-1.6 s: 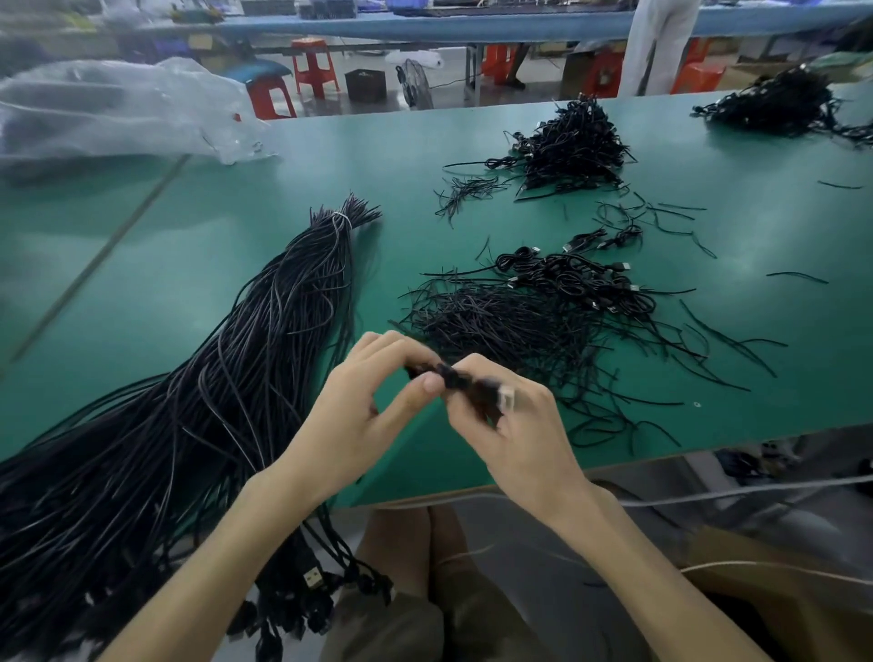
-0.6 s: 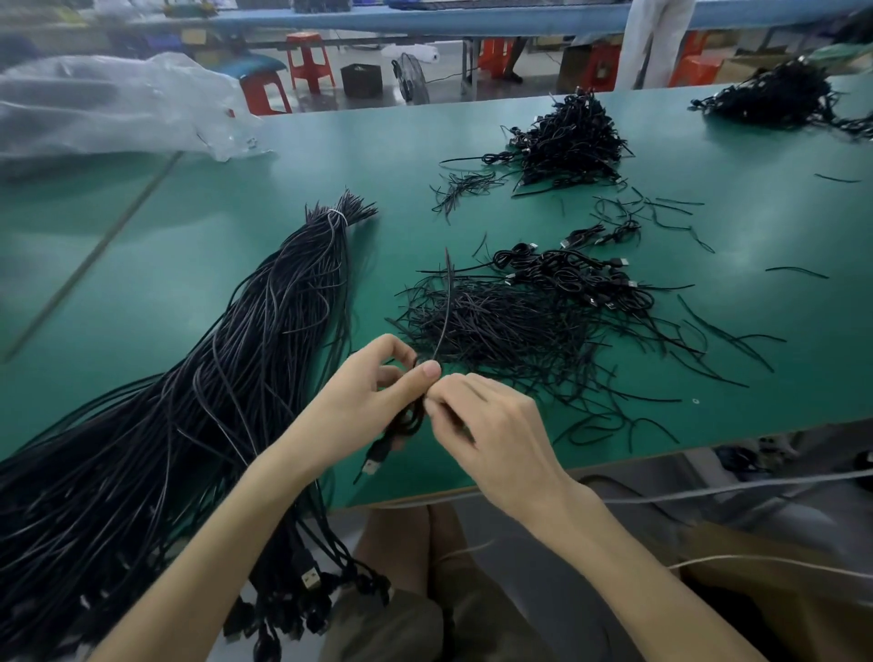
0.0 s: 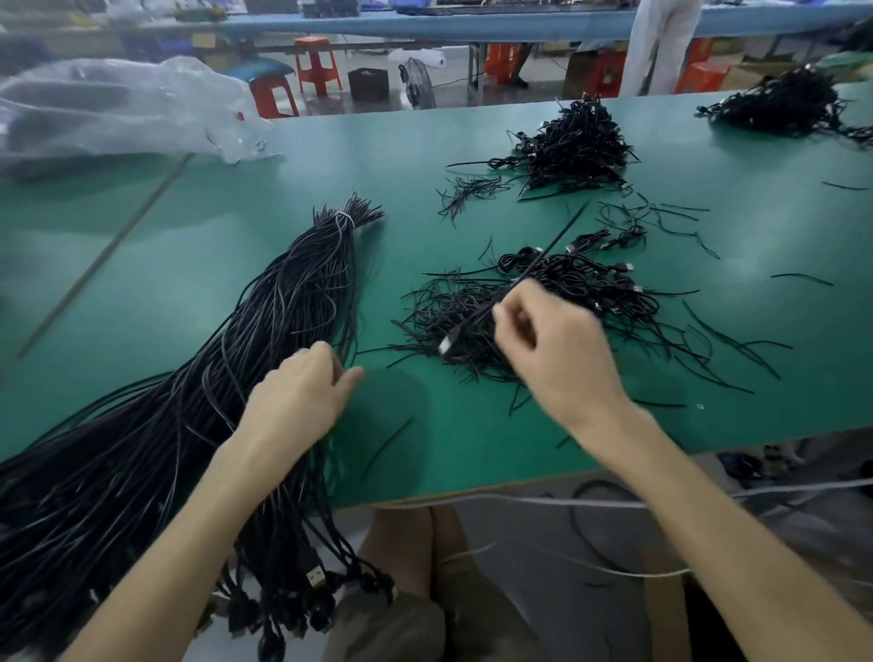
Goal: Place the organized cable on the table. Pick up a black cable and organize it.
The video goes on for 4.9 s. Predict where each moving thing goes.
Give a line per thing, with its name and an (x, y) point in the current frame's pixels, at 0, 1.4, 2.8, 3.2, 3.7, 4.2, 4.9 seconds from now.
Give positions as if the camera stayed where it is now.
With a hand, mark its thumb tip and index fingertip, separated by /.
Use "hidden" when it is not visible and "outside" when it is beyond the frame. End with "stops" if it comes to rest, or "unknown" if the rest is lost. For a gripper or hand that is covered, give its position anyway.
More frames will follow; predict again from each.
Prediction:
black USB cable: (507, 298) (583, 236) stops
black USB cable: hidden (451, 354) (464, 382) (442, 359) (409, 402) (407, 367) (433, 389)
left hand: (358, 366)/(328, 381) (383, 379)/(412, 372) (420, 487)/(424, 515) (420, 374)/(456, 367) (351, 290)/(396, 308) (404, 382)/(411, 348) (458, 405)/(439, 453)
right hand: (499, 310)/(502, 329) (556, 346)/(520, 334) (536, 354)/(500, 362) (464, 359)/(435, 378) (432, 424)/(432, 464) (435, 367)/(442, 409) (439, 376)/(449, 406)

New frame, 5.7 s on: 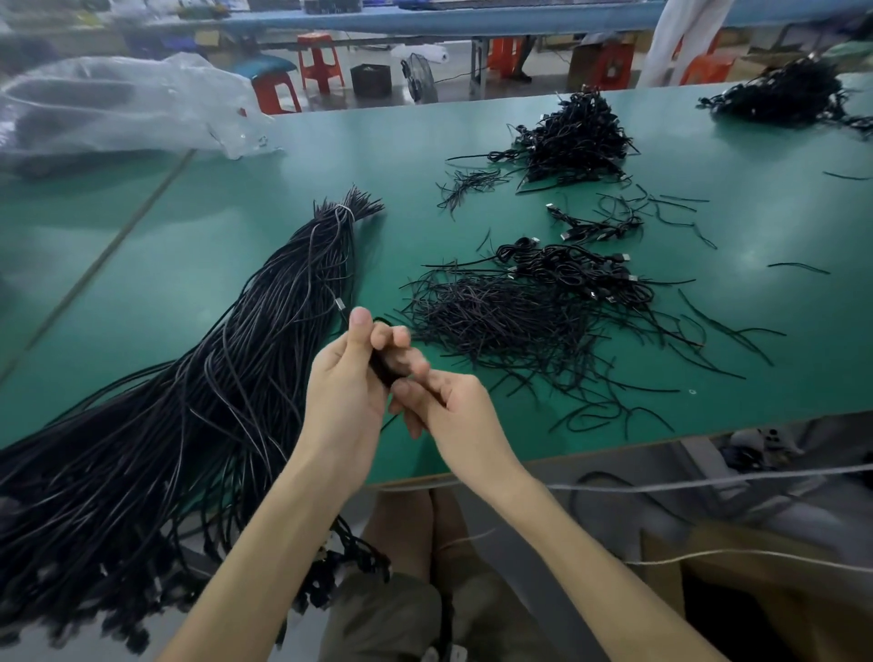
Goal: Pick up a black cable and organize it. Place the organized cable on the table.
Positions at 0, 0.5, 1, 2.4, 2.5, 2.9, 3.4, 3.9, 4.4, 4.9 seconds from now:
black USB cable: (385, 363) (402, 362) (416, 371) (433, 383) (433, 387) (421, 430) (424, 426) (382, 338) (388, 337) (394, 339)
black twist tie: hidden hidden hidden hidden hidden hidden hidden hidden (509, 323) (454, 328)
left hand: (367, 308)/(392, 353) (386, 323)/(408, 365) (412, 369)/(427, 377) (434, 383)/(447, 389) (439, 393)/(435, 396) (423, 408)/(422, 424) (437, 412)/(414, 443) (377, 335)/(373, 366) (379, 334)/(380, 366) (386, 334)/(386, 368)
right hand: (396, 379)/(400, 415) (396, 394)/(397, 349) (406, 399)/(401, 378) (415, 418)/(416, 392) (427, 416)/(427, 404) (429, 439)/(433, 439) (442, 417)/(442, 420) (492, 319)/(513, 301) (511, 315)/(512, 320) (460, 321)/(459, 331)

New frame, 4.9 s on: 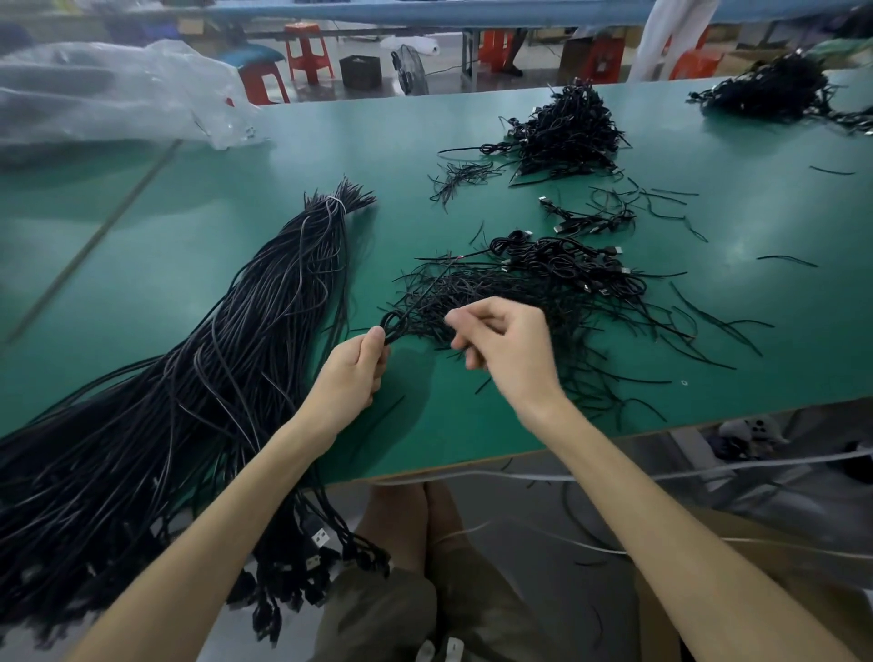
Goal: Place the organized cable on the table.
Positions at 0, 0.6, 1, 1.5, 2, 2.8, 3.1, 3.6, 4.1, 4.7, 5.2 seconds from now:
black USB cable: (387, 332) (396, 341) (390, 342) (388, 356) (380, 355) (384, 358) (396, 347) (403, 344) (396, 340) (397, 351) (401, 340)
black twist tie: (447, 321) (395, 344) (386, 357) (374, 366) (368, 362) (394, 360) (404, 350) stops
left hand: (378, 327)/(379, 362) (387, 329)/(396, 371) (379, 331)/(375, 377) (373, 346)/(376, 382) (365, 348)/(356, 377) (380, 336)/(392, 357) (371, 354)/(390, 330) (395, 335)/(390, 344) (380, 325)/(392, 339) (392, 362)/(388, 346) (395, 338)/(393, 352)
right hand: (454, 314)/(452, 324) (397, 341)/(422, 347) (389, 362)/(417, 352) (369, 376)/(370, 331) (369, 369)/(384, 363) (405, 358)/(411, 375) (409, 360)/(413, 370) (406, 356)/(414, 363) (413, 340)/(413, 354) (418, 347)/(422, 364) (403, 348)/(412, 369)

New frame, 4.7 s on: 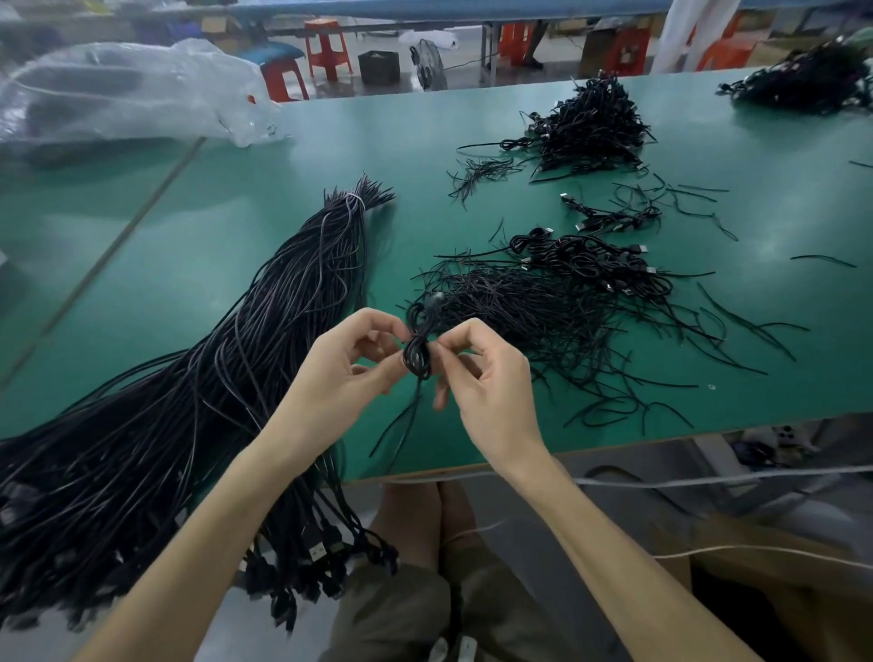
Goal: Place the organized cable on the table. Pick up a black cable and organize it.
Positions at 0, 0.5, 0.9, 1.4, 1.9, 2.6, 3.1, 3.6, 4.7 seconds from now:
black USB cable: (417, 349) (422, 339) (412, 342) (435, 338) (405, 366) (540, 230) (536, 244) stops
black USB cable: hidden hidden hidden hidden hidden hidden hidden (438, 357) (440, 377)
black twist tie: (426, 343) (424, 344) (421, 340) (429, 343) (414, 362) hidden hidden hidden hidden
left hand: (412, 360)/(408, 344) (416, 336)/(413, 351) (386, 325)/(417, 322) (423, 322)/(415, 345) (413, 334)/(391, 396) (334, 346)/(302, 335) (322, 357)/(308, 365) (410, 365)/(400, 393) (298, 277)/(321, 307)
right hand: (438, 346)/(442, 362) (423, 346)/(432, 367) (432, 347)/(443, 364) (425, 348)/(445, 368) (432, 355)/(434, 374) (552, 229)/(546, 231) (499, 324)/(491, 310) (486, 351)/(464, 353) (524, 351)/(507, 365)

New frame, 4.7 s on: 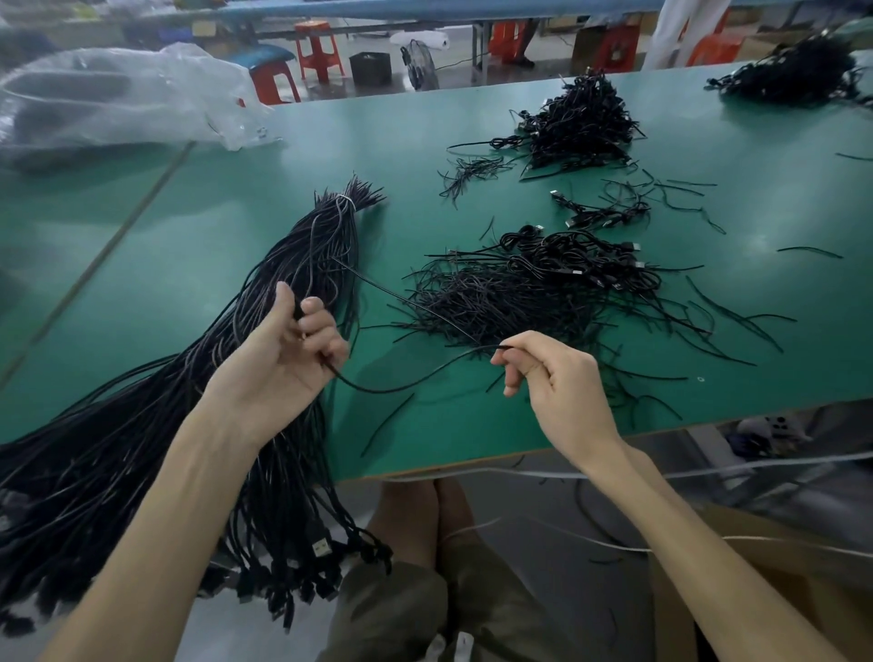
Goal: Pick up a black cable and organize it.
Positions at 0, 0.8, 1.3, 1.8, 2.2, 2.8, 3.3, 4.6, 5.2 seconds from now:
black USB cable: (430, 375) (424, 340) (390, 386) (389, 347) (396, 396) (387, 354) (405, 363) (409, 382) (439, 395)
left hand: (286, 278)/(309, 308) (387, 364)/(417, 348) (330, 271)/(347, 311) (386, 341)/(409, 317) (394, 352)/(386, 421) (377, 315)/(424, 321) (406, 317)/(420, 354) (414, 395)/(400, 355) (435, 410)/(413, 412)
right hand: (513, 347)/(496, 362) (472, 335)/(458, 363) (419, 394)/(424, 432) (407, 355)/(414, 405) (422, 366)/(447, 408) (399, 353)/(397, 385) (398, 387)/(404, 337) (419, 408)/(446, 421) (441, 402)/(465, 417)

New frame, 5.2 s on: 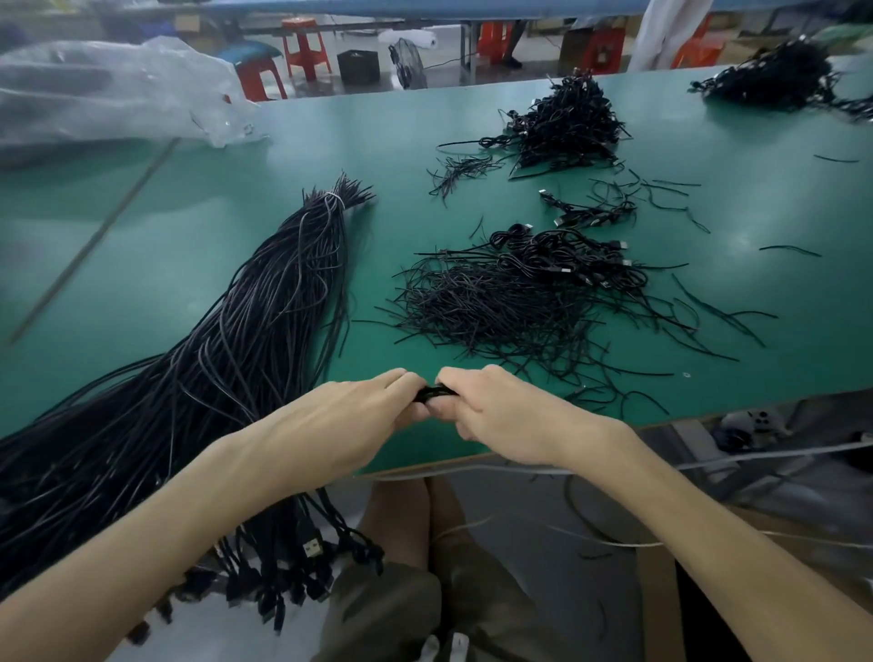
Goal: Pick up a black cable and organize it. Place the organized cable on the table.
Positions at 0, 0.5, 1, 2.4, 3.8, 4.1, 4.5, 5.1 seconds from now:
black USB cable: (430, 393) (424, 385) (382, 331) (428, 343) (413, 355) (419, 336) (421, 327) (429, 339)
black twist tie: hidden hidden hidden (427, 348) (431, 348) (434, 329) (428, 333) (436, 336)
left hand: (426, 408)/(404, 410) (423, 366)/(405, 416) (374, 324)/(372, 362) (423, 322)/(419, 366) (405, 325)/(411, 363) (382, 330)/(405, 321) (413, 343)/(423, 334) (403, 346)/(428, 331)
right hand: (433, 400)/(456, 415) (435, 386)/(439, 381) (471, 333)/(490, 340) (425, 343)/(452, 342) (440, 352)/(450, 368) (451, 333)/(454, 344) (434, 353)/(443, 362) (449, 337)/(462, 355)

